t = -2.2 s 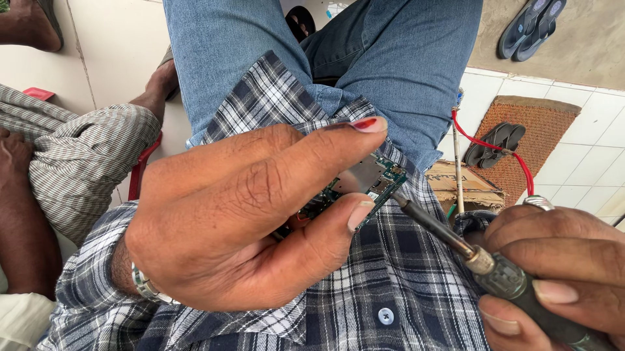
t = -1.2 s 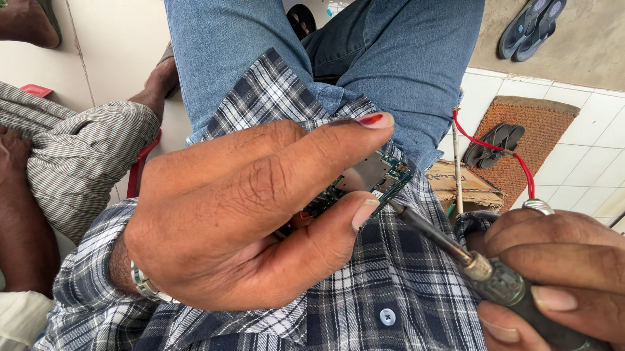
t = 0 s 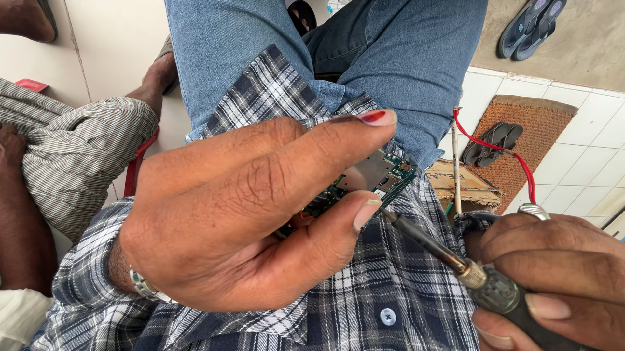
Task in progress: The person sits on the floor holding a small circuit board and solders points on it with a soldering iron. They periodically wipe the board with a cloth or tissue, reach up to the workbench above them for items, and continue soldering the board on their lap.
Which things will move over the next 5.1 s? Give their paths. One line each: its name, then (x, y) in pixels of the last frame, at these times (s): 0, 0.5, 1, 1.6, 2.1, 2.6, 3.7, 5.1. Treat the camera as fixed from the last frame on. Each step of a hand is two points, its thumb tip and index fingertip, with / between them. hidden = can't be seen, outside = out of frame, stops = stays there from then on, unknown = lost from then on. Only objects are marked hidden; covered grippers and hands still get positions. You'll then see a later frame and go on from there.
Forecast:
small green circuit board: (361, 181) (341, 127) (297, 88) (196, 73) (187, 85) (178, 83) (158, 61) hidden
soldering iron: (498, 292) (516, 256) (508, 239) (443, 236) (413, 235) (391, 225) (456, 77) (493, 231)
left hand: (359, 191)/(369, 113) (346, 143)/(352, 39) (312, 107)/outside (214, 99)/outside (216, 102)/outside (203, 103)/outside unknown
right hand: (463, 304)/(497, 268) (485, 273)/(519, 256) (491, 253)/(521, 232) (419, 252)/(453, 233) (390, 262)/(434, 239) (370, 244)/(413, 224) (462, 74)/(464, 61) (506, 268)/(547, 229)

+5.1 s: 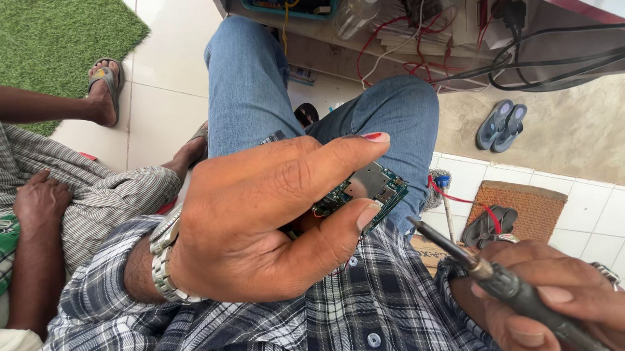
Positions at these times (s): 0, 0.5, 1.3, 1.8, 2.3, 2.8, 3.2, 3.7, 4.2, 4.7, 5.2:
small green circuit board: (361, 193) (367, 166) (376, 173) (383, 198) (393, 205) (403, 226) (406, 227) (403, 237) (401, 245) (394, 259) (405, 300)
soldering iron: (508, 287) (501, 274) (504, 278) (517, 286) (512, 296) (507, 320) (512, 318) (520, 314) (528, 313) (547, 222) (504, 209)
left hand: (366, 203)/(375, 133) (371, 180)/(381, 103) (379, 182)/(389, 112) (385, 205)/(396, 142) (391, 214)/(403, 154) (402, 230)/(416, 179) (404, 231)/(419, 179) (401, 241)/(415, 189) (400, 251)/(411, 197) (393, 275)/(412, 213) (400, 319)/(421, 251)
right hand: (522, 315)/(544, 284) (501, 302)/(549, 276) (522, 277)/(525, 238) (526, 305)/(523, 289) (500, 315)/(501, 292) (521, 339)/(540, 312) (513, 345)/(540, 323) (538, 327)/(515, 300) outside/(557, 320) (586, 250)/(559, 233) (538, 226)/(517, 216)

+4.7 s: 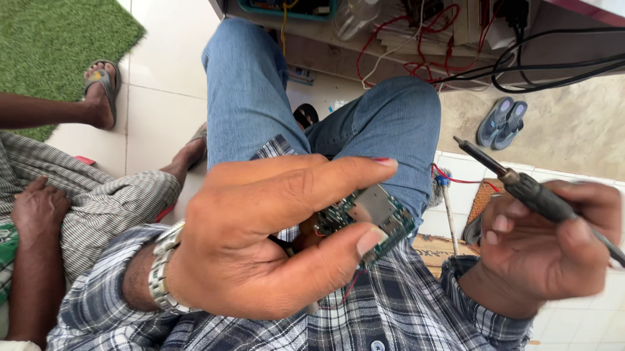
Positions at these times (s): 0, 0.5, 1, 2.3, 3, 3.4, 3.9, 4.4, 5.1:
small green circuit board: (365, 216) (378, 261) (334, 219) (315, 170) (306, 173) (302, 176) (314, 182) (320, 180) (333, 177)
soldering iron: (537, 197) (499, 197) (501, 220) (561, 258) outside outside outside outside outside
left hand: (366, 236)/(384, 164) (373, 283)/(394, 206) (321, 232)/(332, 178) (314, 170)/(322, 150) (311, 169)/(317, 153) (309, 172)/(313, 155) (328, 173)/(334, 155) (330, 175)/(335, 157) (343, 168)/(349, 148)
right hand: (577, 222)/(549, 207) (529, 206)/(508, 195) (527, 217)/(509, 202) (527, 234)/(547, 225) outside unknown

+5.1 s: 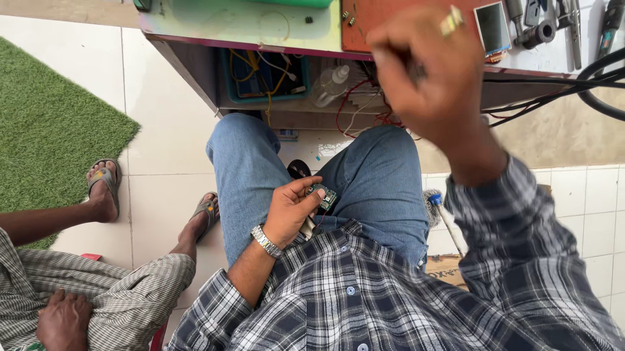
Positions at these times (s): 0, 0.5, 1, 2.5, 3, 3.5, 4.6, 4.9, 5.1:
small green circuit board: (322, 197) (322, 194) (325, 195) (332, 201) (334, 203) (330, 201) (379, 255) (386, 259) (386, 260)
small white cloth: hidden hidden (411, 135) hidden hidden (370, 94) (406, 260) (410, 271) (414, 268)
left hand: (329, 187)/(331, 169) (340, 174)/(341, 156) (334, 181)/(335, 165) (345, 186)/(346, 169) (348, 187)/(348, 170) (336, 195)/(336, 175) (385, 269)/(382, 226) (392, 272)/(391, 230) (390, 272)/(388, 231)

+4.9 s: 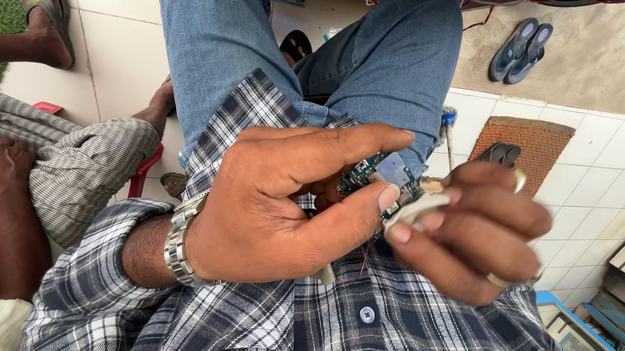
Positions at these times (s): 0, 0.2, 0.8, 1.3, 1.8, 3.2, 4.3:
small green circuit board: (382, 181) (382, 182) (388, 181) (384, 185) (285, 135) (351, 160) (381, 188)
small white cloth: (415, 208) (423, 204) (415, 217) (423, 190) (404, 176) (439, 166) (404, 228)
left hand: (385, 200)/(401, 140) (382, 200)/(397, 142) (388, 194)/(400, 133) (390, 198)/(404, 135) (289, 141)/(295, 103) (344, 164)/(350, 110) (381, 201)/(395, 140)
right hand: (390, 210)/(397, 225) (391, 217)/(395, 230) (386, 223)/(396, 230) (383, 189)/(407, 203) (395, 182)/(397, 194) (460, 167)/(451, 163) (390, 224)/(405, 235)

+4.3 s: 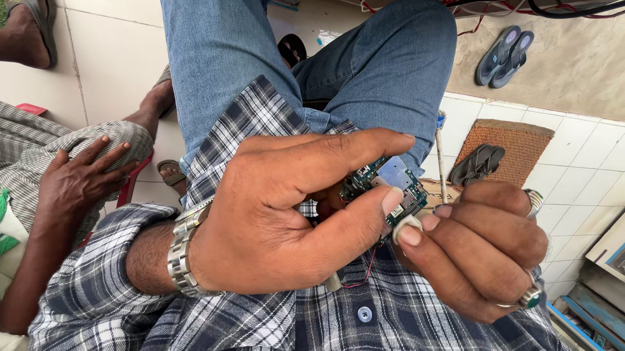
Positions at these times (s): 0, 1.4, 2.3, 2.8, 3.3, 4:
small green circuit board: (387, 187) (399, 189) (393, 199) (395, 204) (398, 202) (395, 197)
small white cloth: (405, 226) (414, 224) (467, 221) (426, 222) (419, 224) (420, 228)
left hand: (388, 200)/(400, 139) (404, 205)/(421, 146) (393, 210)/(407, 144) (398, 212)/(412, 146) (401, 214)/(413, 151) (402, 208)/(413, 144)
right hand: (391, 223)/(407, 233) (406, 216)/(409, 226) (416, 207)/(452, 218) (403, 212)/(427, 221) (400, 215)/(413, 225) (400, 222)/(410, 232)

